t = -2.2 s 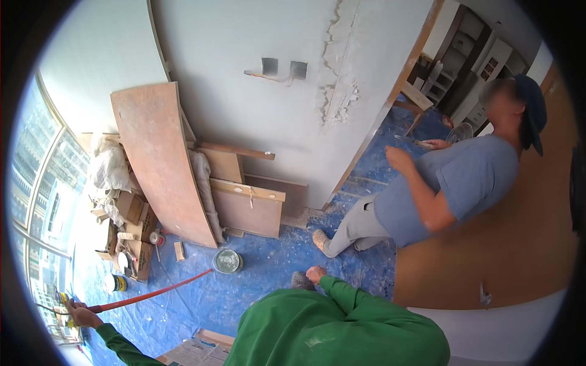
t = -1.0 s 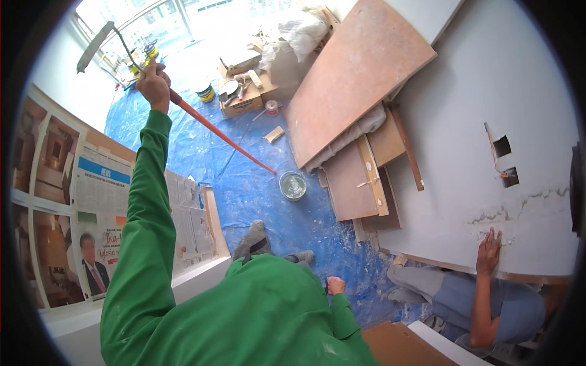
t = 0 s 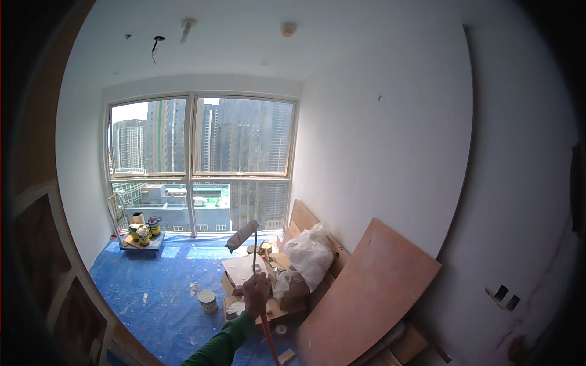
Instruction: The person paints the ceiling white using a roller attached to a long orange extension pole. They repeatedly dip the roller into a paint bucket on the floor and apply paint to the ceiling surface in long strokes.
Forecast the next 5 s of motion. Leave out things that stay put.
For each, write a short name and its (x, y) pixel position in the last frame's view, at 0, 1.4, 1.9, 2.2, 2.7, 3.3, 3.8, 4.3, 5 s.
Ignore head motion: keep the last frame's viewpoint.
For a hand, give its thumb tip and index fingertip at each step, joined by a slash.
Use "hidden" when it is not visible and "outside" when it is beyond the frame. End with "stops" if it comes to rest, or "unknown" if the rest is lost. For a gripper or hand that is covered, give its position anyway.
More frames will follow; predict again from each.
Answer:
paint roller on orange extension pole: (265, 325) (260, 276) (207, 284) (182, 278) (195, 263) (195, 224) (204, 206) (206, 210) (197, 233)
left hand: (261, 274)/(266, 285) (265, 249)/(266, 256) (179, 223)/(186, 232) (145, 222)/(152, 228) (167, 226)/(169, 231) (200, 218)/(202, 221) (206, 210)/(206, 213) (205, 220)/(204, 222) (185, 242)/(183, 247)
right hand: outside (267, 337)/(270, 336) (249, 338)/(254, 338) (251, 326)/(256, 326) (258, 302)/(267, 305) (246, 263)/(250, 265) (211, 238)/(215, 244) (185, 241)/(188, 246) (150, 243)/(149, 250)

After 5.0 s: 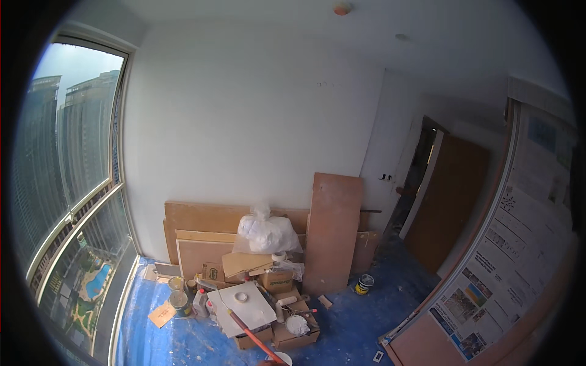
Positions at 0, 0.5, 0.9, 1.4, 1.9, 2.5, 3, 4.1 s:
paint roller on orange extension pole: (256, 340) outside outside outside outside outside outside outside
left hand: (280, 361)/(288, 364) outside outside outside outside outside outside outside

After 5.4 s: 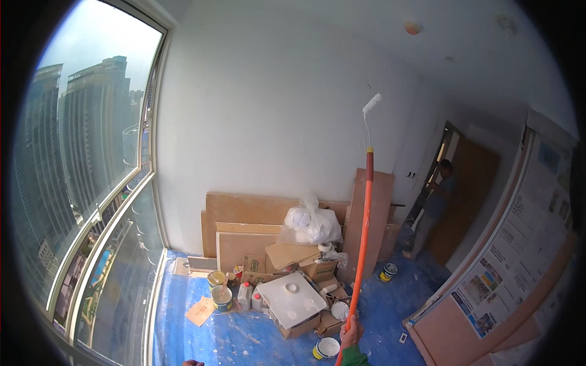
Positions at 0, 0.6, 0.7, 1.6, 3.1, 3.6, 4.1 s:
paint roller on orange extension pole: (363, 242) (331, 169) (324, 157) (263, 116) (243, 95) (246, 96) (250, 95)
left hand: (202, 363)/outside (235, 290)/(230, 287) (235, 282)/(231, 273) (198, 219)/(202, 221) (208, 170)/(208, 178) (210, 169)/(209, 176) (214, 156)/(212, 164)
right hand: (351, 319)/(345, 322) (300, 213)/(295, 212) (290, 199)/(286, 198) (231, 144)/(236, 140) (240, 96)/(246, 92) (245, 96)/(251, 92) (258, 89)/(263, 86)

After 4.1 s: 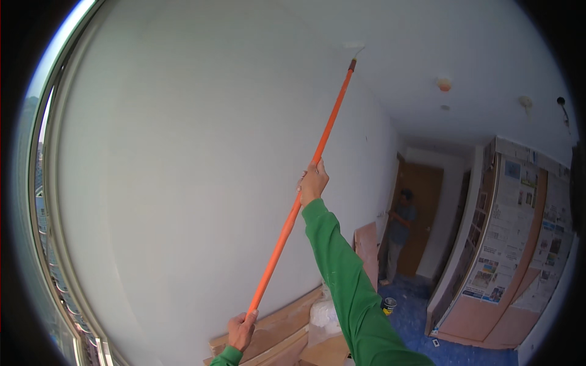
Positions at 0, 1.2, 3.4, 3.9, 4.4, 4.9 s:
paint roller on orange extension pole: (309, 178) (306, 197) (300, 183) (287, 178) (337, 185) (340, 190)
left hand: (254, 312)/(254, 326) (253, 317)/(254, 332) (250, 303)/(250, 312) (235, 322)/(238, 331) (260, 307)/(261, 308) (334, 204)/(339, 214)
right hand: (314, 163)/(314, 155) (300, 211)/(304, 196) (276, 215)/(284, 205) (249, 243)/(257, 228) (300, 284)/(301, 275) (298, 318)/(304, 312)

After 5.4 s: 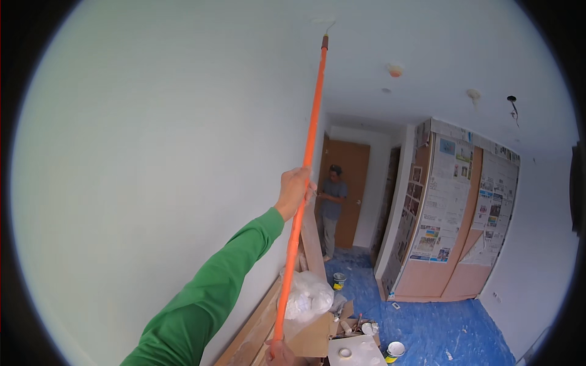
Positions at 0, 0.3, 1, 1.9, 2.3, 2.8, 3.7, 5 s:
paint roller on orange extension pole: (303, 188) (299, 204) (305, 200) (298, 188) (287, 178) (300, 183) (322, 194) (291, 198)
left hand: (308, 167)/(312, 177) (309, 170)/(311, 175) (311, 176)/(310, 187) (304, 202)/(303, 221) (296, 227)/(298, 248) (307, 209)/(308, 228) (326, 196)/(323, 203) (292, 210)/(291, 214)
right hand: (275, 343)/(271, 341) (278, 322)/(266, 322) (289, 287)/(275, 297) (271, 352)/(266, 348) (275, 351)/(268, 349) (273, 346)/(266, 344) (304, 286)/(294, 297) (272, 287)/(265, 295)

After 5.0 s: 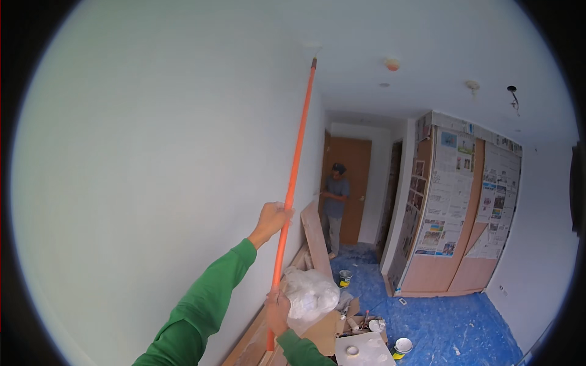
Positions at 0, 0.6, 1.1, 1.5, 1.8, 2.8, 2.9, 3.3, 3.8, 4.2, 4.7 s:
paint roller on orange extension pole: (289, 197) (280, 191) (278, 196) (278, 191) (270, 193) (257, 189) (254, 186) (248, 177) (277, 184) (292, 191) (308, 202)
left hand: (291, 209)/(291, 213) (286, 186)/(283, 190) (277, 204)/(278, 207) (280, 187)/(280, 191) (269, 199)/(269, 200) (249, 271)/(248, 267) (248, 279)/(247, 274) (250, 301)/(249, 296) (277, 304)/(274, 297) (289, 281)/(287, 275) (304, 257)/(304, 256)
right hand: (274, 287)/(267, 295) (268, 254)/(258, 269) (263, 269)/(255, 282) (266, 246)/(257, 260) (254, 264)/(247, 277) (242, 336)/(240, 340) (242, 340)/(239, 343) (251, 348)/(245, 350) (275, 355)/(264, 356) (277, 340)/(272, 340) (289, 325)/(286, 329)

